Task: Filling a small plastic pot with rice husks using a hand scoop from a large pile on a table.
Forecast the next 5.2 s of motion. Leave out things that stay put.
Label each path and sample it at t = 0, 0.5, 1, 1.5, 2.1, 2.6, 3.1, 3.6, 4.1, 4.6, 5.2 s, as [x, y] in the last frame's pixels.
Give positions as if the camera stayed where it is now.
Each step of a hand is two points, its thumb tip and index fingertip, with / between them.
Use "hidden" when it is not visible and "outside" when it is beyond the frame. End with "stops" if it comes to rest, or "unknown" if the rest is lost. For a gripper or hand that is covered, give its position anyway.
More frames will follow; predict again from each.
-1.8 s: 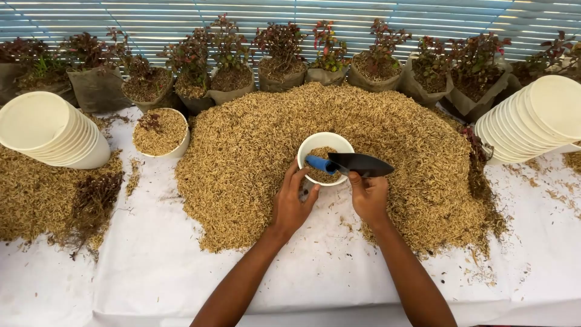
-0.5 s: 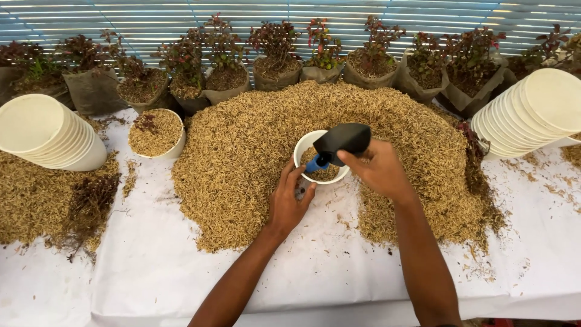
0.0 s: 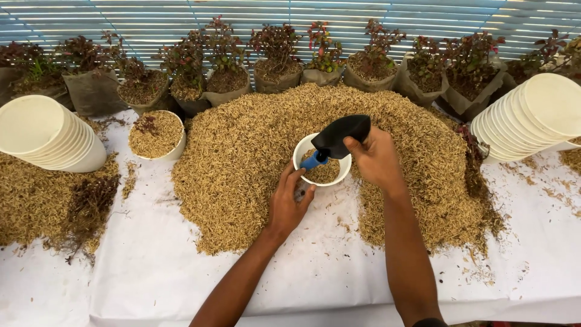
black hand scoop with blue handle: [335, 143] [339, 135] [351, 131] [354, 138] [351, 149] [342, 152] [337, 150] [346, 152] [346, 145] [350, 134] [345, 145]
right hand: [343, 131]/[343, 142] [348, 125]/[349, 138] [360, 125]/[359, 139] [365, 130]/[364, 137] [363, 136]/[364, 144] [350, 141]/[353, 156] [346, 143]/[352, 163] [354, 140]/[361, 162] [355, 138]/[359, 157] [363, 130]/[361, 146] [355, 134]/[357, 147]

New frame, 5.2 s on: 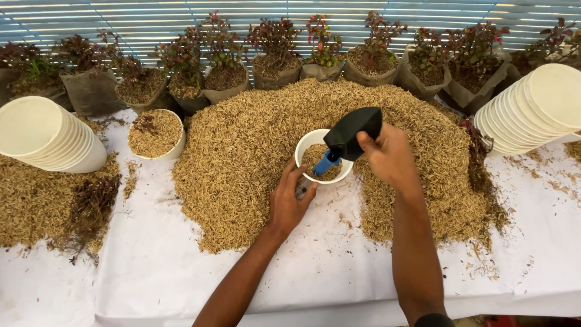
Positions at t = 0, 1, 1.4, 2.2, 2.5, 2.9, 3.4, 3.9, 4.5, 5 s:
black hand scoop with blue handle: [346, 141] [353, 119] [394, 106] [398, 161] [391, 154] [384, 152] [393, 147] [395, 163] [383, 154] [375, 150]
right hand: [357, 129]/[358, 143] [343, 129]/[345, 124] [389, 117]/[392, 104] [405, 176]/[407, 165] [401, 174]/[398, 160] [394, 167]/[390, 152] [409, 166]/[404, 154] [411, 180]/[406, 170] [395, 170]/[392, 158] [384, 168]/[382, 153]

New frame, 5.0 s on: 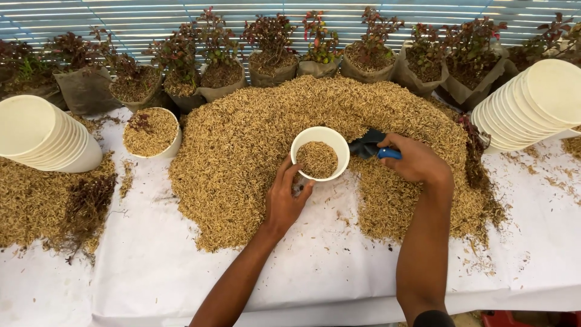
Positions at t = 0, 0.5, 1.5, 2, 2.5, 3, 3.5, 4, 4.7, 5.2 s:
black hand scoop with blue handle: [373, 147] [376, 142] [370, 110] [350, 124] [347, 121] [351, 120] [350, 117] [342, 121] [337, 130] [346, 133]
right hand: [382, 165]/[380, 151] [393, 163]/[389, 153] [339, 136]/[345, 115] [345, 139]/[346, 125] [341, 125]/[341, 138] [344, 126]/[344, 142] [339, 119]/[342, 142] [325, 123]/[322, 134] [330, 133]/[330, 145] [344, 142]/[340, 151]

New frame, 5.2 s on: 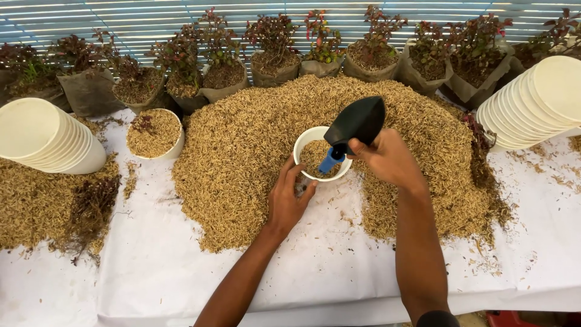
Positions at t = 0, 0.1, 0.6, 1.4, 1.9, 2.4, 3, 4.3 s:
black hand scoop with blue handle: [350, 134] [349, 137] [358, 130] [359, 119] [350, 116] [341, 118] [336, 127] [359, 119]
right hand: [348, 142]/[344, 151] [352, 148]/[351, 158] [359, 143]/[356, 147] [355, 128]/[355, 139] [343, 123]/[344, 143] [329, 124]/[344, 155] [327, 132]/[327, 152] [353, 126]/[352, 143]

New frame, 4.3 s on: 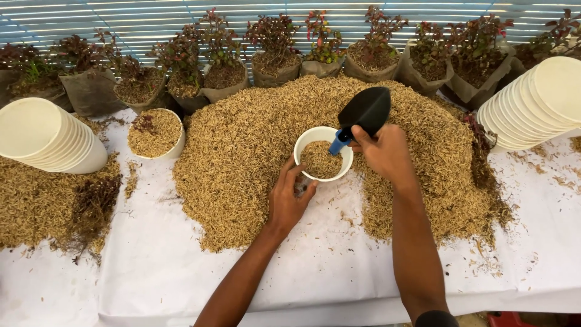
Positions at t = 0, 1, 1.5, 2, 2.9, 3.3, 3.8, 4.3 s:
black hand scoop with blue handle: [359, 119] [349, 119] [343, 129] [359, 119] [343, 120] [341, 128] [362, 123] [364, 118]
right hand: [352, 126]/[351, 143] [339, 125]/[335, 136] [342, 139]/[340, 147] [352, 125]/[350, 140] [335, 127]/[331, 133] [340, 136]/[336, 139] [360, 132]/[357, 141] [361, 128]/[355, 139]

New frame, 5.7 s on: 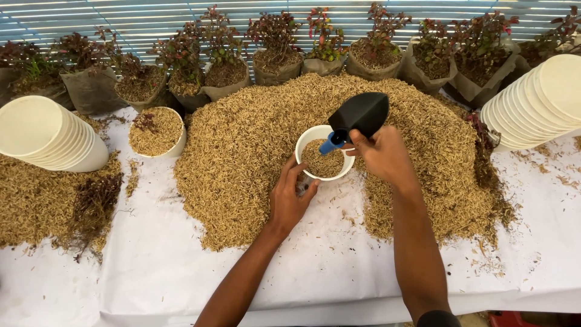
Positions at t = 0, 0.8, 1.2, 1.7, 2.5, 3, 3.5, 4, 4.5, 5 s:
black hand scoop with blue handle: [352, 122] [381, 123] [384, 117] [391, 153] [382, 153] [384, 146] [378, 145] [385, 137] [386, 141] [384, 156]
right hand: [352, 134]/[346, 137] [402, 105]/[378, 112] [395, 114]/[377, 113] [399, 168]/[390, 159] [390, 176]/[399, 160] [399, 168]/[403, 147] [389, 167]/[394, 147] [398, 164]/[406, 141] [401, 161]/[408, 150] [397, 171]/[399, 159]

